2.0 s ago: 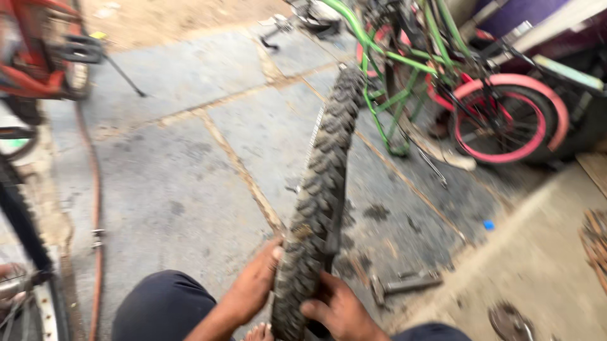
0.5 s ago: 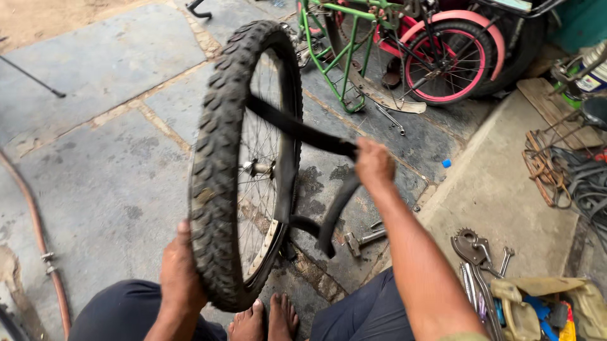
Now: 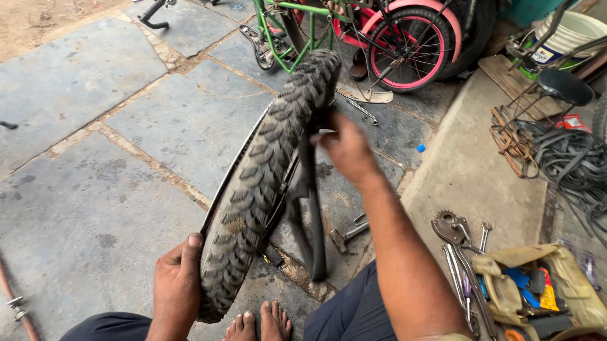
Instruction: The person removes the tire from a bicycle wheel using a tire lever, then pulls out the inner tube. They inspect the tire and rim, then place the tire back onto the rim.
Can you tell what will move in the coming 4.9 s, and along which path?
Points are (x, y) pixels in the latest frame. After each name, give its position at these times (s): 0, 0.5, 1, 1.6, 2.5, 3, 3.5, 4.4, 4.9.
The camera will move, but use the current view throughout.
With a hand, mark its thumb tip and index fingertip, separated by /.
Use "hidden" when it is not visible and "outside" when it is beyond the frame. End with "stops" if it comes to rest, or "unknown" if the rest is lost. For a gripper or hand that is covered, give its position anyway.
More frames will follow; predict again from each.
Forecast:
bicycle wheel with knobby tire: (270, 185) (277, 194) (282, 189) (284, 178) (257, 168) (261, 167) (274, 177) (217, 172) (192, 173)
black rubber inner tube: (307, 189) (308, 201) (303, 282) hidden hidden hidden hidden (245, 200) (259, 186)
left hand: (192, 238)/(205, 260) (218, 222)/(226, 248) (247, 266)/(252, 271) (325, 223)/(309, 170) (280, 203)/(262, 162) (279, 208)/(263, 165) (287, 230)/(281, 194) (141, 184)/(161, 185) (99, 191)/(124, 192)
right hand: (325, 133)/(320, 118) (338, 98)/(339, 97) (319, 74)/(292, 80) (341, 179)/(333, 152) (292, 113)/(291, 117) (297, 106)/(293, 112) (343, 118)/(344, 117) (263, 248)/(249, 227) (306, 192)/(310, 187)

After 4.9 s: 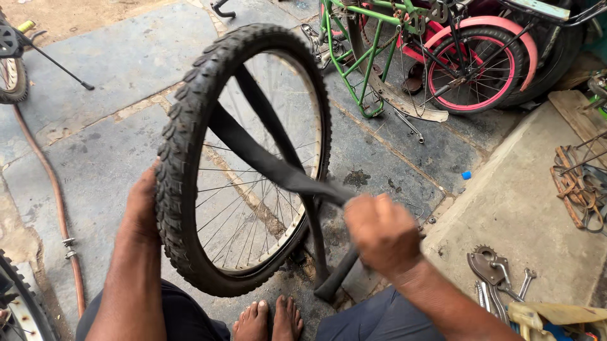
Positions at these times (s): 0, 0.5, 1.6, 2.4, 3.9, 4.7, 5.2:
bicycle wheel with knobby tire: (245, 161) (253, 164) (251, 164) (269, 173) (269, 186) (267, 173) (279, 173)
black rubber inner tube: (308, 188) (275, 163) (369, 199) (457, 266) (508, 245) (491, 214) (567, 218)
left hand: (164, 161)/(183, 167) (174, 163)/(196, 168) (229, 260)/(245, 262) (279, 304)/(292, 310) (268, 329)/(264, 332) (271, 324)/(258, 317) (279, 324)/(263, 321)
right hand: (355, 204)/(359, 200) (250, 161)/(261, 133) (459, 196)/(455, 187) (598, 294)/(596, 300) (536, 275)/(521, 262) (515, 196)/(515, 191) (538, 270)/(554, 268)

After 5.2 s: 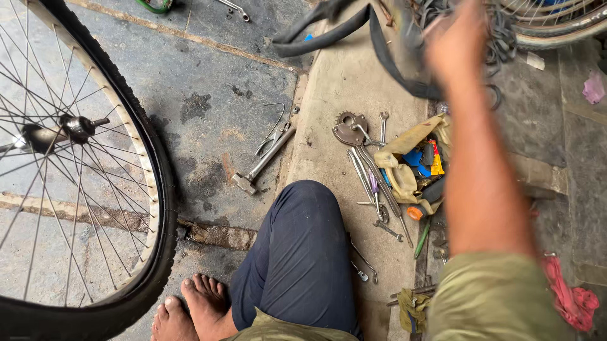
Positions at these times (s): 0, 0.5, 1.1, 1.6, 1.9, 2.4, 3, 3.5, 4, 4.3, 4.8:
bicycle wheel with knobby tire: (57, 142) (93, 156) outside outside outside outside outside outside outside outside outside
black rubber inner tube: (365, 33) (355, 68) stops
metal tire lever: hidden hidden hidden (361, 214) (277, 256) (64, 218) outside outside outside outside (34, 190)
left hand: (190, 287)/(173, 296) (203, 298)/(184, 298) outside outside outside outside outside outside outside outside (11, 306)/outside
right hand: (380, 94)/(390, 84) (360, 249)/(363, 239) (379, 223)/(380, 217) (362, 220)/(363, 198) (278, 256)/(274, 239) (121, 234)/(122, 192) outside outside outside outside (23, 209)/(37, 189)

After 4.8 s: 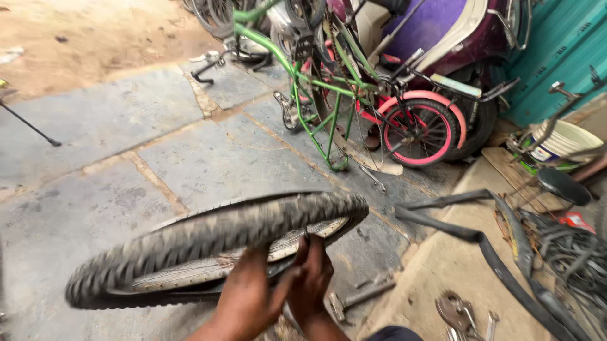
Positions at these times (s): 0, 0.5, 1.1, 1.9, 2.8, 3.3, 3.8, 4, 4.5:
bicycle wheel with knobby tire: (218, 251) (207, 291) (188, 248) (236, 246) (246, 274) (223, 293) (221, 272) (219, 268) (225, 250)
metal tire lever: (305, 235) hidden hidden (240, 252) (288, 304) (296, 314) (268, 236) (265, 226) hidden
metal tire lever: hidden hidden hidden outside (355, 241) (346, 249) (318, 217) (317, 214) hidden
left hand: (299, 273)/(283, 246) (306, 291)/(299, 289) (229, 246)/(227, 248) (247, 208)/(253, 208) (293, 275)/(282, 263) (298, 279)/(281, 261) (278, 232)/(276, 228) (270, 223)/(270, 216) (275, 217)/(269, 210)
right hand: (298, 240)/(304, 235) (279, 285)/(288, 271) outside outside (371, 249)/(376, 238) (335, 247)/(342, 243) (329, 220)/(336, 217) (328, 230)/(333, 230) (314, 230)/(310, 217)

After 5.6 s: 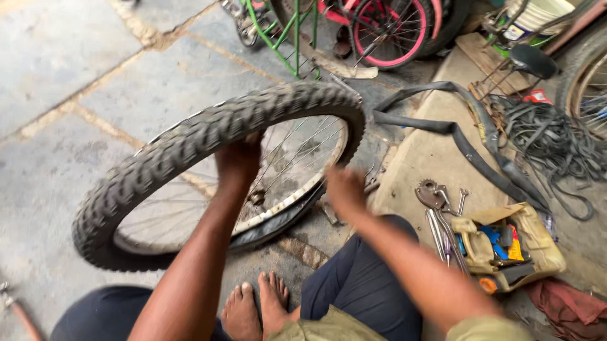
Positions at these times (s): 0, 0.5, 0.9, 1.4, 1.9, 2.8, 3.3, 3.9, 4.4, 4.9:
bicycle wheel with knobby tire: (220, 178) (223, 184) (222, 187) (216, 189) (223, 187) (227, 195) (226, 193) (210, 199) (206, 210) (200, 196)
metal tire lever: hidden (326, 149) (346, 119) (336, 110) (330, 121) hidden hidden (356, 138) (352, 116) (334, 122)
left hand: (262, 132)/(253, 126) (265, 148)/(257, 139) (268, 155)/(258, 149) (272, 159)/(265, 151) (274, 147)/(263, 140) (263, 146)/(263, 144) (253, 158)/(254, 139) (248, 172)/(244, 165) (253, 181)/(243, 175) (251, 178)/(244, 166)
right hand: (330, 180)/(331, 176) (329, 161)/(328, 160) (353, 123)/(354, 114) (335, 114)/(336, 105) (346, 133)/(349, 132) (321, 146)/(319, 145) (341, 183)/(336, 175) (363, 144)/(362, 129) (355, 116)/(355, 112) (345, 128)/(346, 123)

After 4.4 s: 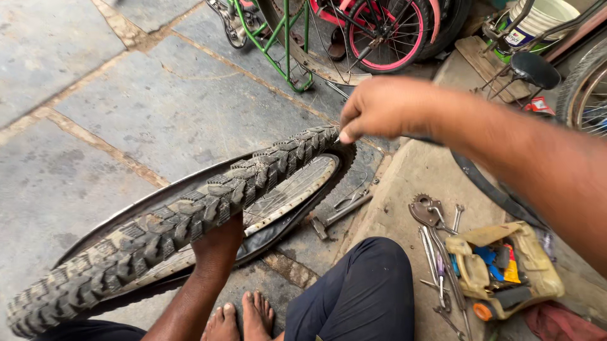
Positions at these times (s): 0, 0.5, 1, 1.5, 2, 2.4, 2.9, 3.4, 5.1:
bicycle wheel with knobby tire: (185, 232) (179, 216) (188, 218) (220, 205) (205, 206) (195, 214) (239, 213) (242, 211) hidden
metal tire lever: (339, 139) (320, 144) (304, 164) (290, 182) (278, 199) (226, 194) hidden hidden hidden
left hand: (236, 199)/(226, 193) (234, 196)/(228, 182) (224, 199)/(224, 193) (250, 214)/(252, 204) (229, 159)/(227, 147) (209, 226)/(201, 205) (273, 133)/(248, 135) (283, 132)/(259, 134) unknown
right hand: (342, 141)/(343, 134) (331, 152)/(333, 144) (313, 169)/(313, 177) (304, 186)/(311, 180) (272, 213)/(262, 207) (216, 198)/(217, 195) (207, 206)/(212, 205) (216, 229)/(216, 214) unknown

